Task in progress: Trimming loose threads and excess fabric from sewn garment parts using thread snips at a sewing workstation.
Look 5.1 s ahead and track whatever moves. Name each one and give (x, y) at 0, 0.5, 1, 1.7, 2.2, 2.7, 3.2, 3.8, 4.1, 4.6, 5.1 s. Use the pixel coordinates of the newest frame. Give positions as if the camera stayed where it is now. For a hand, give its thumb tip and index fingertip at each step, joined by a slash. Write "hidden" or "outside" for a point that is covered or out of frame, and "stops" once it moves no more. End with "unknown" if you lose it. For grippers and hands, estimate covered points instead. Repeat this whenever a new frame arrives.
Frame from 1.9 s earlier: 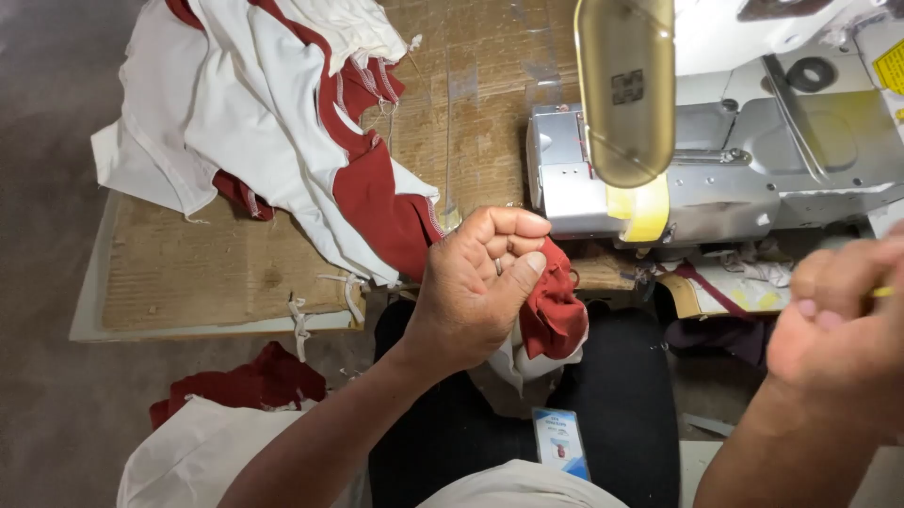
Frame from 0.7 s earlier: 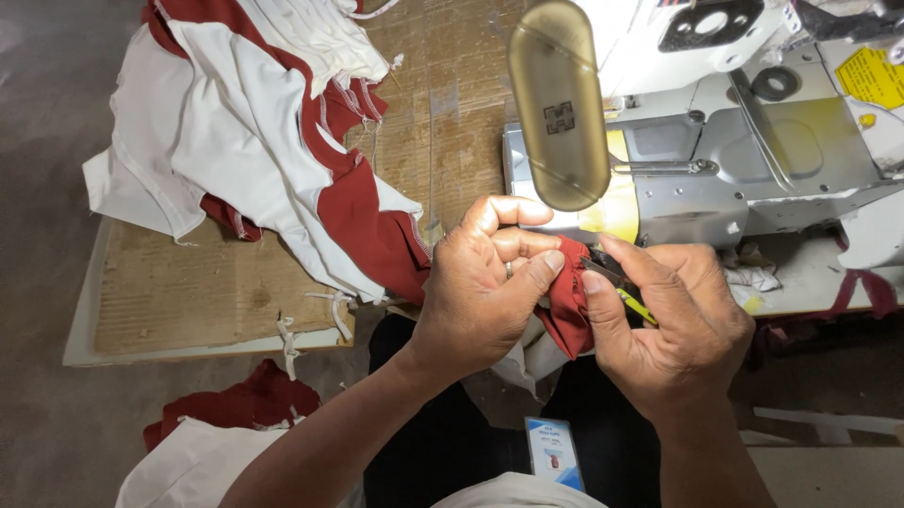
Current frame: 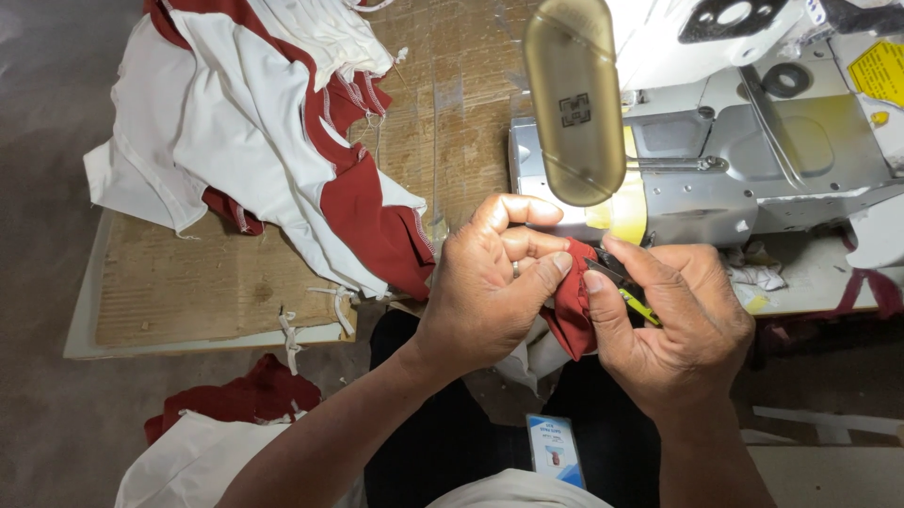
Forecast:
red and white T-shirt: (565, 315) (573, 316) (571, 328) (562, 334) (563, 341) (564, 342) (570, 340) (535, 351) (540, 353) (540, 357) (550, 355)
yellow-handled thread snips: (626, 289) (711, 338) (643, 326) (629, 338) (620, 331) (620, 331) (614, 344) (608, 361) (609, 358) (604, 359) (671, 369)
left hand: (563, 259)/(555, 225) (561, 263)/(556, 232) (565, 285)/(563, 251) (552, 292)/(551, 258) (557, 298)/(554, 263) (558, 296)/(558, 262) (554, 299)/(560, 267) (535, 315)/(530, 283) (537, 319)/(533, 289) (538, 327)/(534, 295) (536, 335)/(532, 306)
right hand: (599, 269)/(614, 245) (674, 350)/(696, 299) (595, 285)/(602, 286) (598, 327)/(612, 286) (592, 312)/(611, 284) (592, 310)/(611, 285) (664, 354)/(635, 311) (542, 337)/(563, 322) (560, 337)/(560, 351) (550, 334)/(560, 337) (618, 362)/(621, 372)

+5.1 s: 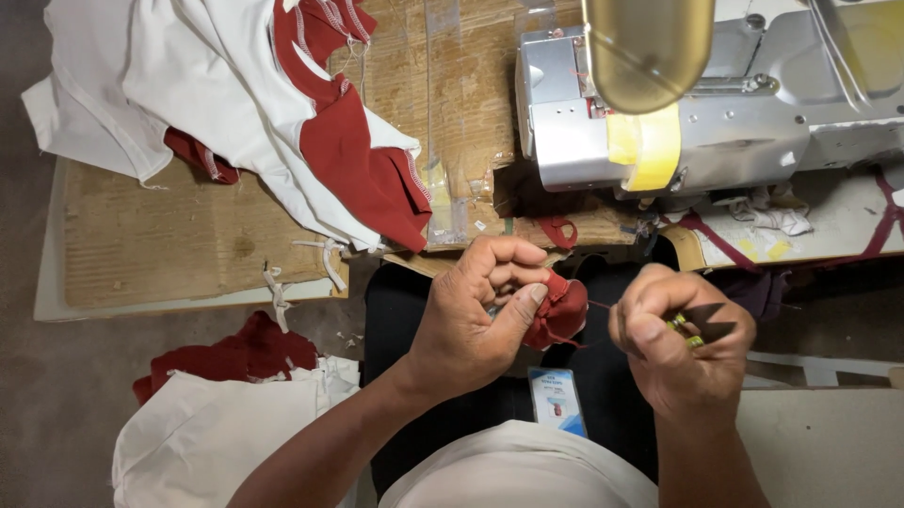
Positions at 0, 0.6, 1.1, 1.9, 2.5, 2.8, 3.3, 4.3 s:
red and white T-shirt: (559, 313) (512, 337) (421, 332) (395, 326) (390, 345) stops
yellow-handled thread snips: (695, 327) (842, 331) (611, 341) (485, 350) (458, 333) (464, 337) (472, 339) (464, 327)
left hand: (543, 291)/(539, 260) (489, 306)/(512, 296) (377, 284)/(396, 290) (424, 339)/(428, 329) (433, 408)/(433, 414) (417, 395)/(412, 394) (416, 372)/(417, 377) (392, 365)/(389, 367)
right hand: (636, 320)/(638, 331) (877, 297)/(875, 319) (571, 339)/(575, 348) (464, 351)/(459, 377) (439, 346)/(459, 364) (441, 365)/(450, 366) (439, 375)/(432, 355) (432, 363)/(427, 348)

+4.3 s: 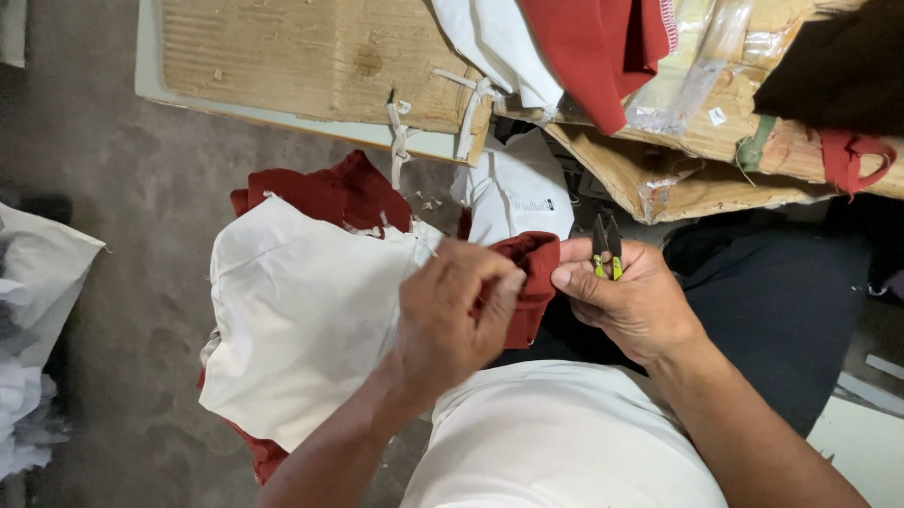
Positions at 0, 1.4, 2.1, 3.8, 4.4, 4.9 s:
red and white T-shirt: (520, 243) (516, 233) (549, 265) (515, 254) (518, 247) (518, 247)
yellow-handled thread snips: (607, 250) (606, 261) hidden (612, 338) hidden hidden
left hand: (520, 277)/(513, 276) (550, 335)/(538, 283) (523, 295)/(528, 273) (512, 327)/(511, 325) (513, 344)/(506, 344) (503, 342)/(498, 337)
right hand: (551, 278)/(548, 258) (547, 285)/(552, 261) outside (569, 344)/(557, 305) (869, 332)/(883, 357) unknown

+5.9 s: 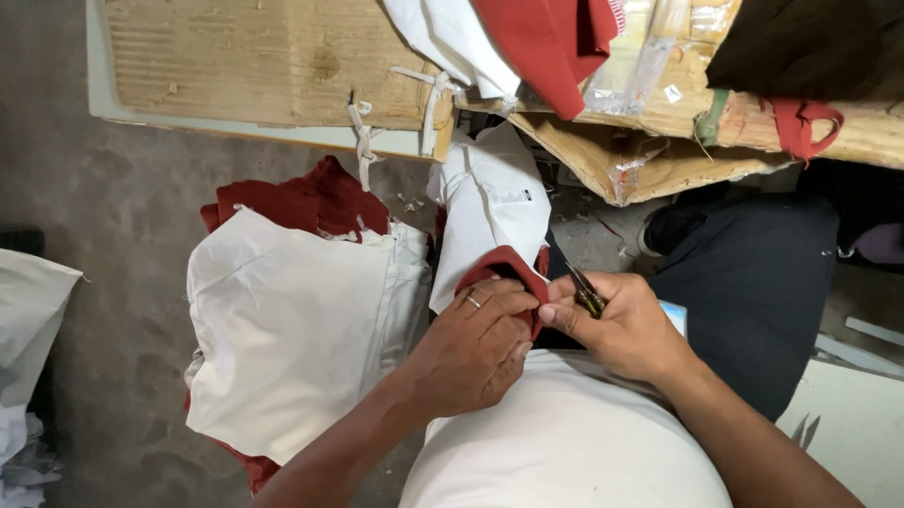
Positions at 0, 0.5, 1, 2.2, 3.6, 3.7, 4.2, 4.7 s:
red and white T-shirt: (492, 237) (499, 237) (509, 239) (503, 243) (525, 244) (529, 241) stops
yellow-handled thread snips: (586, 292) (668, 250) (615, 297) hidden (636, 316) (624, 319) (647, 304) (649, 355)
left hand: (531, 343)/(524, 339) (536, 300)/(542, 307) (544, 311)/(531, 294) (537, 311)/(554, 320) (556, 322)/(528, 279) (567, 309)/(548, 287) (538, 296)/(529, 305) (563, 330)/(550, 320)
right hand: (551, 313)/(550, 303) (618, 246)/(617, 259) (558, 289)/(557, 289) (633, 275)/(625, 290) (583, 297)/(577, 288) (576, 302)/(572, 288) (595, 285)/(588, 274) (586, 308)/(597, 305)

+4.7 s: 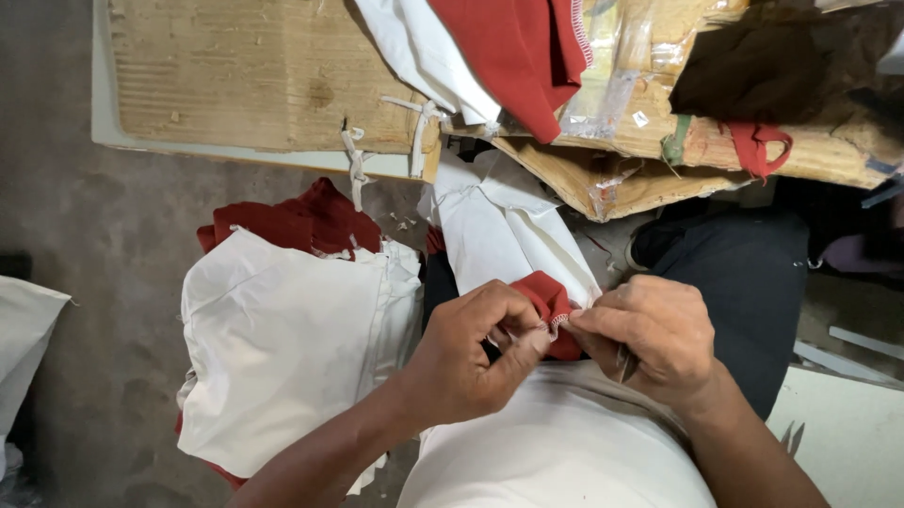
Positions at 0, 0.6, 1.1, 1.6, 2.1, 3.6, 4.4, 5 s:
red and white T-shirt: (514, 260) (506, 266) (508, 274) (529, 265) (543, 268) (616, 245) (592, 223) (558, 238)
yellow-handled thread snips: (626, 361) (607, 381) (578, 379) (644, 326) (669, 276) (766, 211) (714, 237) (730, 281)
left hand: (544, 340)/(532, 331) (526, 331)/(513, 345) (443, 299)/(452, 313) (518, 309)/(532, 310) (545, 289)/(547, 285) (647, 303)/(606, 223) (604, 213)/(603, 215) (619, 272)/(633, 252)
right hand: (566, 319)/(576, 315) (565, 341)/(567, 339) (579, 371)/(564, 353) (597, 320)/(605, 316) (605, 258)/(601, 271) (694, 184)/(695, 184) (653, 201)/(674, 196) (705, 230)/(692, 236)

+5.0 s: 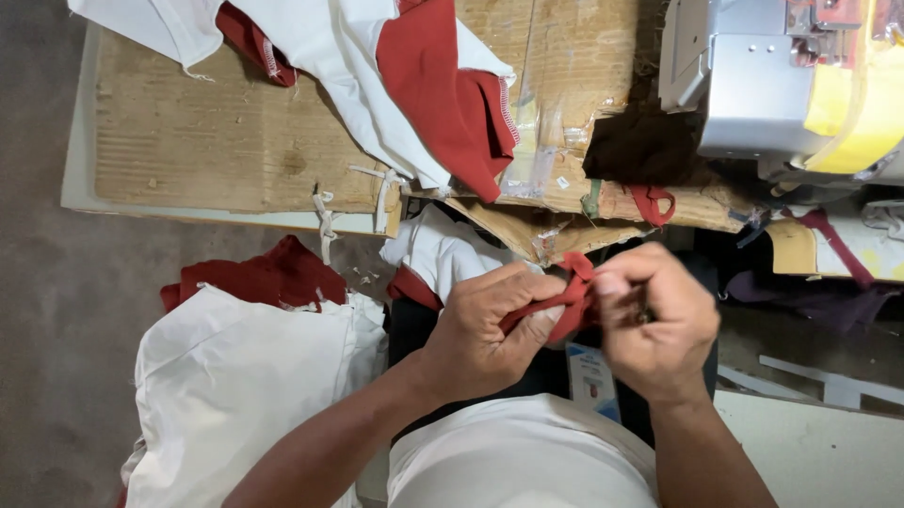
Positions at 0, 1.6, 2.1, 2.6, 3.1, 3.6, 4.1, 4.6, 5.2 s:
red and white T-shirt: (508, 282) (416, 143) (379, 117) (381, 94) (402, 114) (389, 117) (389, 117) (391, 113) (440, 114)
yellow-handled thread snips: (643, 310) (715, 194) (634, 228) (623, 231) (650, 196) (659, 181) (613, 284) (572, 295) (498, 217)
left hand: (556, 307)/(566, 290) (468, 25)/outside (511, 110)/(526, 64) (586, 50)/(577, 64) outside outside (212, 155)/(189, 128) (223, 101)/(182, 67) (307, 136)/(305, 92)
right hand: (619, 271)/(612, 276) (664, 166)/(648, 180) (600, 197)/(602, 200) (589, 196)/(587, 193) (598, 169)/(617, 159) (611, 164)/(619, 158) (572, 268)/(581, 258) (526, 283)/(533, 266) (448, 213)/(464, 163)

